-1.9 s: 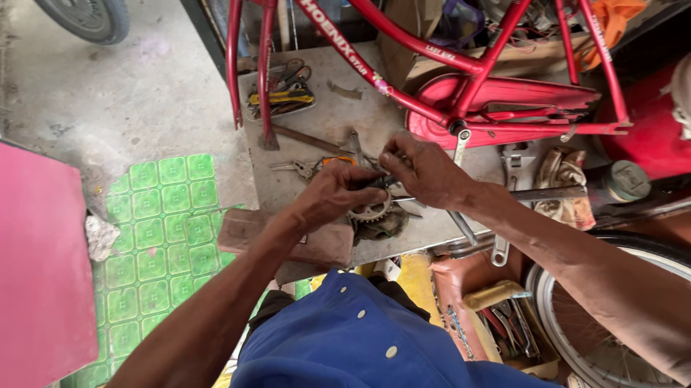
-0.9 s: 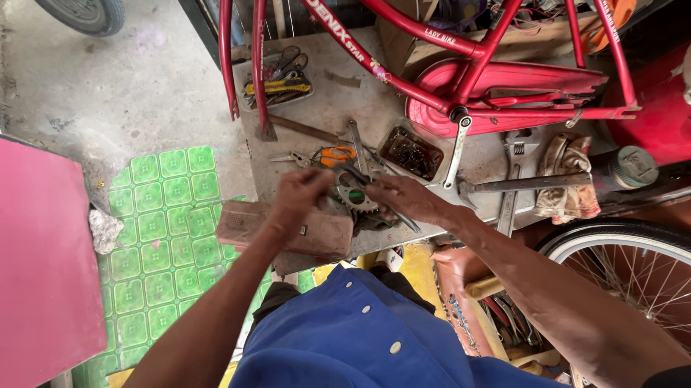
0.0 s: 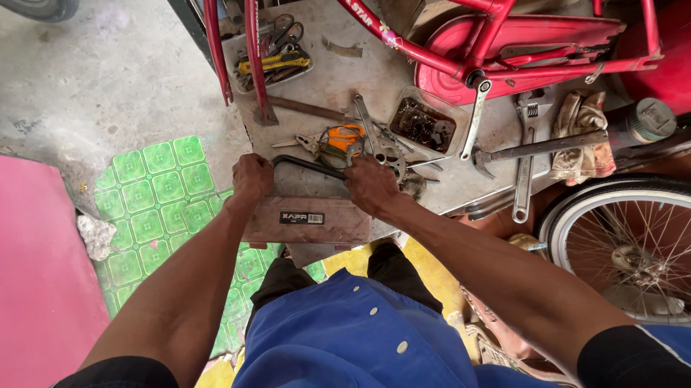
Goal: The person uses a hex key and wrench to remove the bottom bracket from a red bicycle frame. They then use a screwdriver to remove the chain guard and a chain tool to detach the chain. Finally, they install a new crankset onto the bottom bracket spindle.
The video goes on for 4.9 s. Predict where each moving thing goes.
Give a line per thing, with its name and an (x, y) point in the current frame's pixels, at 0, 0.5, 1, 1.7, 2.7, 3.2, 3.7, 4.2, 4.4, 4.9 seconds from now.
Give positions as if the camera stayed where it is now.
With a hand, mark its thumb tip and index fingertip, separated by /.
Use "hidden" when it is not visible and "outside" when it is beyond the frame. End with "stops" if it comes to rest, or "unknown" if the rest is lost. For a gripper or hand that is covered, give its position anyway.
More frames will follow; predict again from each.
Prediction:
black L-shaped socket wrench: (321, 168) (313, 169) (313, 169) (313, 169) (313, 169) (313, 169) (291, 196) (289, 228) (289, 229) (279, 275)
brown plastic tool case: (303, 219) (286, 220) (300, 212) (292, 203) (289, 193) (267, 217) (249, 265) (245, 288) (247, 292) (241, 314)
plastic tub of dark small parts: (423, 125) (423, 125) (420, 122) (368, 90) (335, 49) (290, 115) stops
left hand: (277, 156)/(271, 158) (251, 175)/(221, 180) (262, 197)/(241, 187) (258, 182)/(225, 168) (260, 165)/(241, 166) (237, 200)/(224, 202) (221, 242)/(206, 231) (214, 265)/(203, 250) (219, 266)/(207, 249) (222, 284)/(212, 263)
right hand: (344, 184)/(349, 182) (372, 193)/(375, 188) (415, 154)/(418, 140) (361, 112)/(361, 111) (314, 84)/(321, 74) (296, 228)/(304, 214) (315, 238)/(321, 226) (304, 265)/(310, 253) (293, 257)/(303, 250) (279, 300)/(286, 290)

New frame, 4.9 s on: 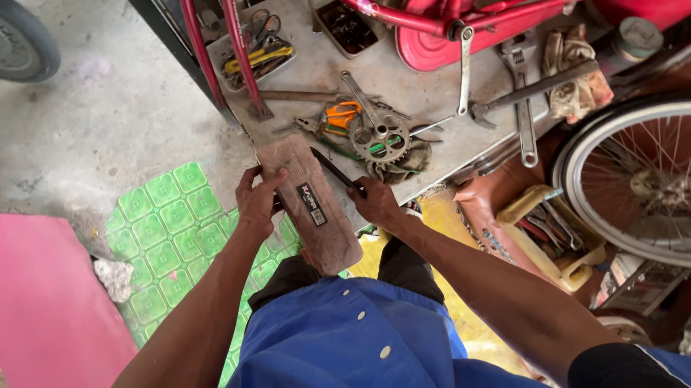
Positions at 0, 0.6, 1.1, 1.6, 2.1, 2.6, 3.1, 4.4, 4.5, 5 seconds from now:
black L-shaped socket wrench: (337, 174) (309, 184) stops
brown plastic tool case: (310, 204) (342, 181) (480, 210) (592, 247) (587, 225) (584, 251) (572, 249) (567, 233) stops
left hand: (287, 164)/(270, 158) (315, 151)/(291, 153) (438, 192)/(420, 201) (462, 190)/(443, 194) (474, 173)/(459, 178) (475, 181)/(460, 186) (466, 196)/(451, 198) (323, 101)/(320, 107) (316, 85)/(311, 94) (328, 35)/(322, 52)
right hand: (345, 186)/(349, 182) (336, 237)/(377, 165) (478, 259)/(508, 197) (582, 275)/(616, 230) (582, 249)/(614, 206) (586, 277)/(609, 232) (566, 269)/(598, 223) (488, 80)/(508, 57) (483, 64)/(502, 40) (476, 16)/outside

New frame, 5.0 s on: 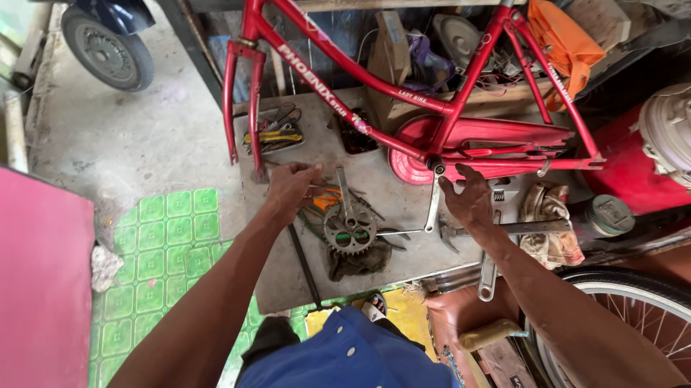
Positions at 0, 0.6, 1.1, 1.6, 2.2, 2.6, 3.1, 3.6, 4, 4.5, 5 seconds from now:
red bicycle frame: (416, 116) (416, 116) (416, 116) (416, 116) (400, 119) (402, 122) (411, 113) (416, 103) (411, 94) (379, 126) (381, 159)
left hand: (319, 166)/(316, 172) (309, 143)/(304, 149) (317, 101)/(303, 110) (333, 90)/(327, 101) (336, 94)/(336, 101) (335, 104)/(337, 108) (330, 95)/(329, 100) (315, 81)/(318, 87) (275, 36)/(284, 67) (239, 24)/(256, 72) (236, 32)/(251, 80)
right hand: (437, 177)/(457, 160) (416, 180)/(447, 169) (413, 174)/(434, 175) (408, 160)/(411, 182) (405, 160)/(413, 186) (408, 165)/(417, 192) (416, 172)/(426, 195) (428, 173)/(432, 186) (426, 183)/(431, 196) (424, 213)/(429, 218) (459, 232)/(464, 242)

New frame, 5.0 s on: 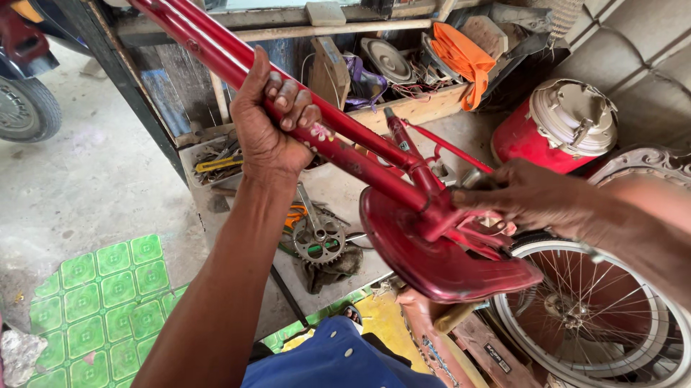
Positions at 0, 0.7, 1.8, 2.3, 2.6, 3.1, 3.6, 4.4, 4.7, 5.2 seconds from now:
red bicycle frame: (367, 160) (375, 166) (349, 139) (334, 134) (338, 128) (331, 131) (330, 127) stops
left hand: (250, 54)/(265, 96) (253, 85)/(271, 118) (248, 100)/(252, 101) (234, 92)/(240, 89) (237, 80)/(245, 78) (233, 83)/(239, 89) (246, 71)/(249, 78) (203, 67)/(222, 107) (125, 27)/(33, 47) (137, 42)/(71, 15)
right hand: (459, 200)/(458, 212) (469, 159)/(490, 174) (431, 81)/(436, 88) (457, 119)/(460, 110) (455, 113)/(476, 127) (454, 112)/(467, 115) (449, 120)/(464, 134) (437, 119)/(453, 109) (435, 121)/(449, 107) (442, 130)/(462, 119)

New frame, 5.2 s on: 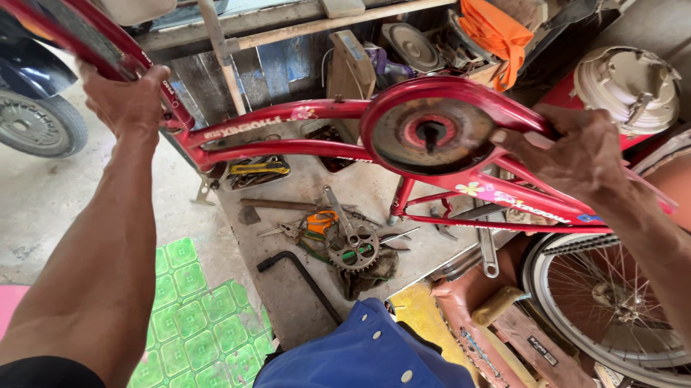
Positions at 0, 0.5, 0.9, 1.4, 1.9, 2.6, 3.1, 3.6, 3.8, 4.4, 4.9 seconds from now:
clear tray of tools with yellow cutter: (256, 167) (256, 167) (256, 167) (256, 167) (283, 140) (270, 144) (275, 142) (288, 149) (287, 144) (297, 157) (297, 157)
red bicycle frame: (367, 136) (366, 131) (363, 131) (362, 131) (360, 125) (373, 126) (392, 121) (375, 117) (373, 115) (368, 119) (365, 120)
left hand: (164, 70)/(98, 50) (132, 59)/(119, 42) (181, 123)/(146, 117) (277, 185)/(271, 166) (273, 180)/(274, 175) (274, 184)/(273, 176) (273, 179)/(279, 173) (274, 174)/(273, 166) (271, 162)/(263, 153) (179, 39)/(133, 34) (156, 44)/(154, 37)
right hand: (495, 141)/(516, 124) (495, 136)/(514, 122) (490, 131)/(512, 112) (489, 126)/(509, 99) (486, 123)/(503, 108) (510, 127)/(538, 131) (531, 131)/(550, 138) (510, 128)/(542, 132) (500, 121)/(526, 117) (493, 130)/(518, 127) (493, 134)/(519, 124)

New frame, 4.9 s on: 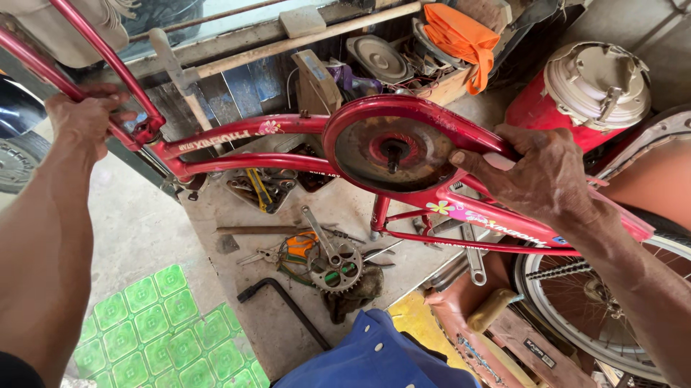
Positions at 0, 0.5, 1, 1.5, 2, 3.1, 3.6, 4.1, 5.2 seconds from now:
red bicycle frame: (333, 151) (329, 151) (332, 164) (334, 156) (337, 153) (358, 165) (338, 171) (333, 166) (325, 147)
left hand: (118, 92)/(115, 86) (111, 99)/(80, 107) (274, 111)/(259, 107) (367, 164)/(350, 163) (396, 168)/(379, 176) (400, 176)/(380, 183) (335, 246)/(321, 245) (354, 246)/(337, 237) (447, 187)/(438, 171)
right hand: (456, 161)/(482, 147) (522, 150)/(469, 138) (485, 183)/(460, 153) (481, 128)/(487, 130) (478, 134)/(484, 141) (498, 131)/(516, 143) (496, 140)/(513, 140) (494, 124)/(507, 125) (519, 106)/(542, 156)

